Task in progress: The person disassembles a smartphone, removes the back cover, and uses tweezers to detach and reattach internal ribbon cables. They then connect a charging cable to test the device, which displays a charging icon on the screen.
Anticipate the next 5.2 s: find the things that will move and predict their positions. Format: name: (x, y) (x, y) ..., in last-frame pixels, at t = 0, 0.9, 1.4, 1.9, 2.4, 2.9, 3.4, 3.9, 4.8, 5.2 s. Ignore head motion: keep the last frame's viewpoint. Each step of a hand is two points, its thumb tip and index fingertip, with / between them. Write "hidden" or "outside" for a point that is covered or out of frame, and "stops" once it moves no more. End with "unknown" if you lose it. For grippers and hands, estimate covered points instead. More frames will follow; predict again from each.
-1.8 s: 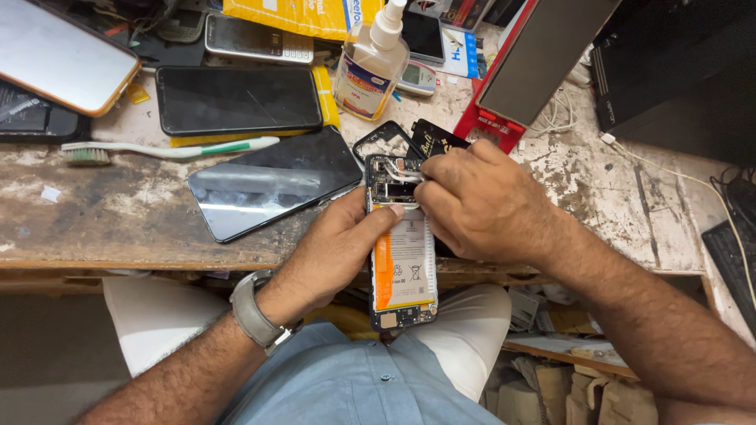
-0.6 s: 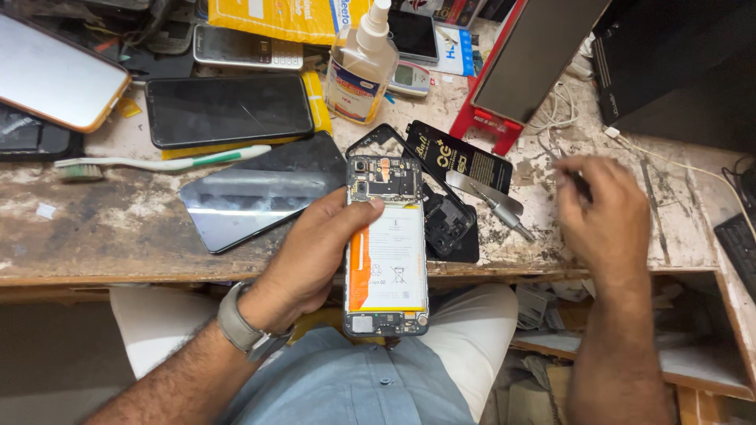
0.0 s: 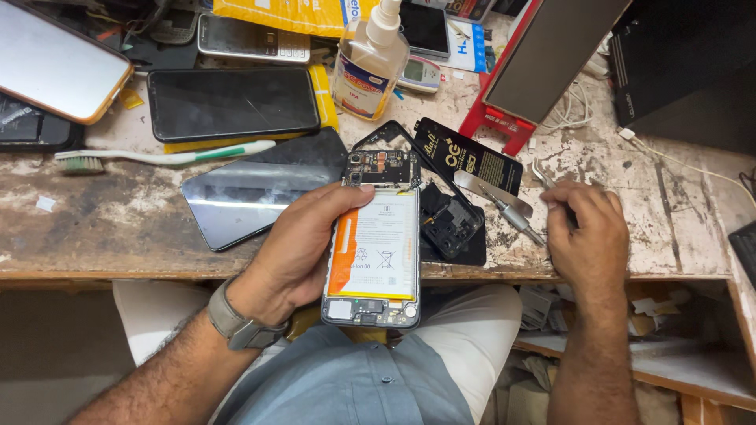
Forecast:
opened smartphone with exposed battery: (374, 240) (396, 244) (403, 248) stops
left hand: (364, 188)/(380, 202) (390, 204)/(408, 199) (402, 213)/(415, 207) (403, 212)/(421, 204) (401, 212)/(418, 207) (396, 208)/(416, 200) (402, 214)/(418, 210) (397, 212)/(417, 202) (404, 217)/(419, 211) (398, 216)/(415, 207)
right hand: (554, 203)/(546, 199) (428, 218)/(426, 200) (436, 221)/(437, 210) (442, 213)/(440, 204) (437, 210)/(437, 199) (425, 220)/(426, 202) (434, 214)/(433, 204) (429, 221)/(426, 203) (431, 214)/(430, 206) (421, 224)/(420, 206)

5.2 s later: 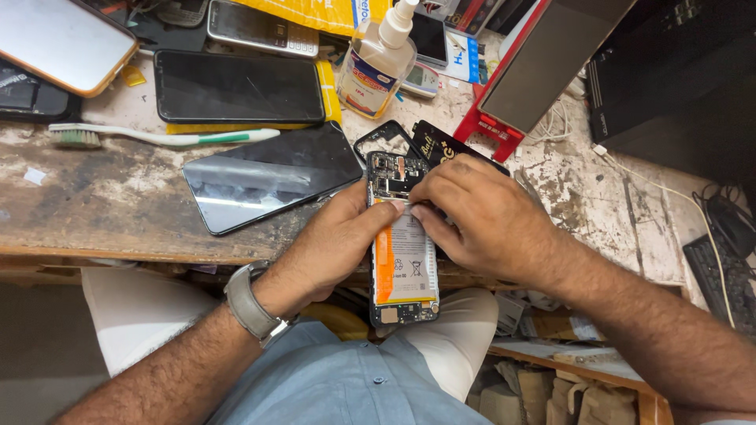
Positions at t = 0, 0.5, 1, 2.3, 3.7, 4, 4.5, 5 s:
opened smartphone with exposed battery: (402, 240) (404, 241) (401, 242) (382, 240) (389, 245) (389, 242) (397, 246) (395, 245)
left hand: (396, 207)/(411, 200) (401, 210)/(412, 201) (396, 211)/(411, 203) (372, 195)/(392, 195) (382, 206)/(397, 197) (382, 219)/(395, 202) (393, 231)/(402, 208) (401, 218)/(411, 208)
right hand: (421, 214)/(421, 197) (425, 217)/(428, 205) (432, 218)/(431, 199) (411, 186)/(408, 183) (443, 214)/(414, 211) (440, 221)/(457, 190) (419, 222)/(440, 182) (419, 229)/(451, 184)

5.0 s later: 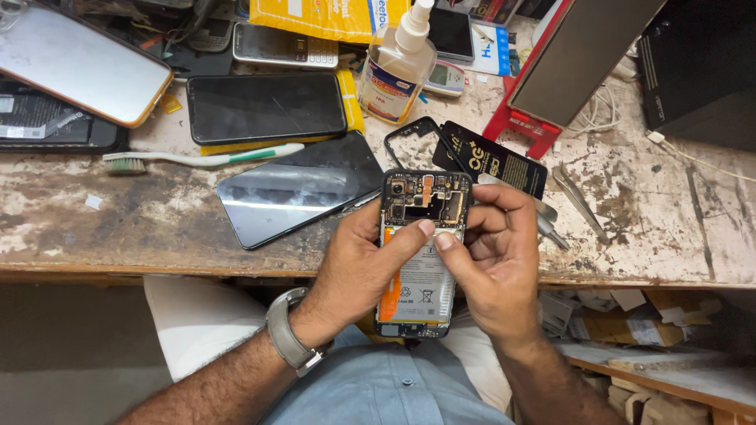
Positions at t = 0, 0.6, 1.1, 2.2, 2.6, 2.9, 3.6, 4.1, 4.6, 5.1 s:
opened smartphone with exposed battery: (421, 254) (422, 250) (418, 243) (417, 248) (422, 250) (421, 251) (418, 256) (414, 248) (330, 232) (348, 213)
left hand: (425, 226)/(436, 215) (424, 242)/(432, 210) (418, 239)/(424, 205) (422, 246)/(423, 209) (423, 251)/(427, 211) (424, 250)/(426, 209) (422, 251)/(425, 212) (415, 232)/(423, 207) (347, 226)/(359, 203) (390, 178)/(396, 169)
right hand: (445, 237)/(478, 189) (446, 224)/(474, 176) (460, 226)/(477, 186) (445, 227)/(467, 222) (448, 229)/(483, 199) (444, 222)/(462, 183) (435, 223)/(449, 190) (445, 270)/(455, 229) (428, 304)/(437, 251) (617, 162)/(620, 156)

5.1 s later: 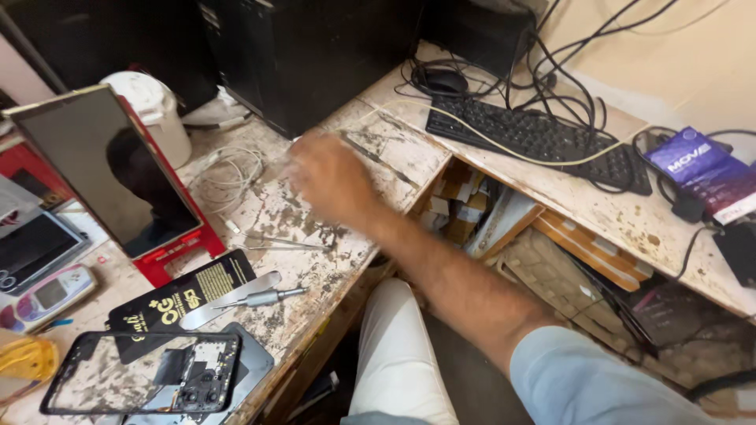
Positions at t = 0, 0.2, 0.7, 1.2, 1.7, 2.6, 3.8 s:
opened smartphone with exposed battery: outside outside outside outside outside (4, 413) (186, 240)
white charging cable: (484, 137) (486, 137) (413, 252) (374, 306) (373, 302) (372, 303) (404, 251)
left hand: (116, 387)/(133, 359) outside/(40, 396) outside outside outside outside (177, 302)/(103, 251)
right hand: (284, 175)/(285, 166) (317, 151)/(320, 136) (299, 281)/(299, 274) (216, 407)/(213, 387) (228, 408)/(230, 390) (212, 395)/(198, 346) (266, 274)/(257, 241)

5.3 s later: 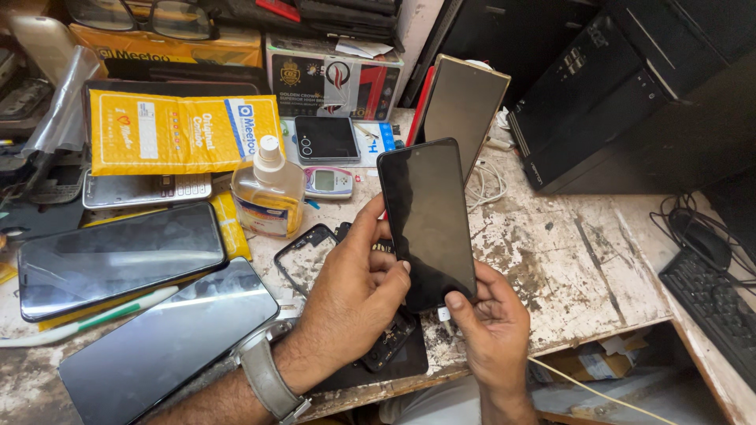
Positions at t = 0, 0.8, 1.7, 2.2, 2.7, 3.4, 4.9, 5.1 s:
opened smartphone with exposed battery: (428, 226) (426, 224) (424, 226) (426, 226) (424, 225) (424, 226) (418, 219) (413, 213)
white charging cable: (608, 397) (610, 396) (610, 394) (607, 394) (602, 392) (604, 394) (628, 408) (630, 408)
left hand: (404, 271)/(389, 192) (403, 268)/(385, 192) (399, 267)/(384, 192) (404, 268)/(385, 190) (403, 266)/(385, 190) (402, 266)/(382, 193) (397, 263)/(382, 192) (396, 256)/(377, 185)
right hand: (451, 295)/(460, 263) (451, 294)/(461, 261) (449, 296)/(460, 259) (450, 296)/(462, 259) (448, 295)/(458, 259) (446, 295)/(458, 258) (482, 291)/(471, 257) (467, 292)/(477, 258)

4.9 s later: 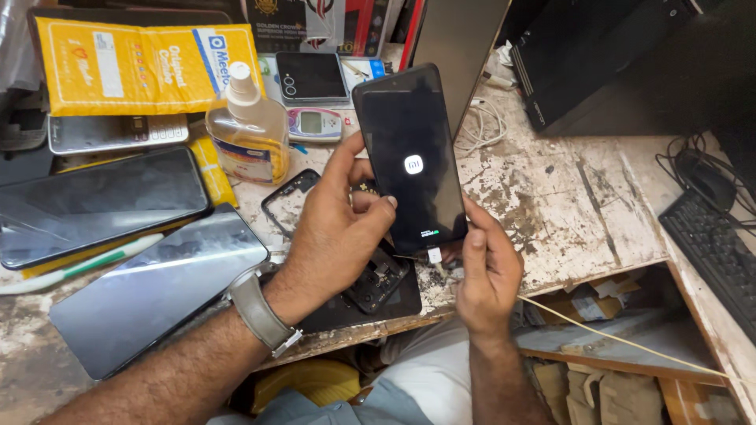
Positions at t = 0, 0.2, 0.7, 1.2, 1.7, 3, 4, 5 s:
left hand: (389, 206)/(373, 132) (388, 199)/(367, 124) (400, 214)/(382, 150) (403, 215)/(387, 152) (399, 217)/(390, 152) (398, 216)/(388, 151) (399, 218)/(390, 152) (395, 218)/(384, 155)
right hand: (476, 233)/(466, 200) (461, 234)/(472, 200) (396, 255)/(485, 190) (402, 254)/(495, 199) (399, 256)/(494, 203) stops

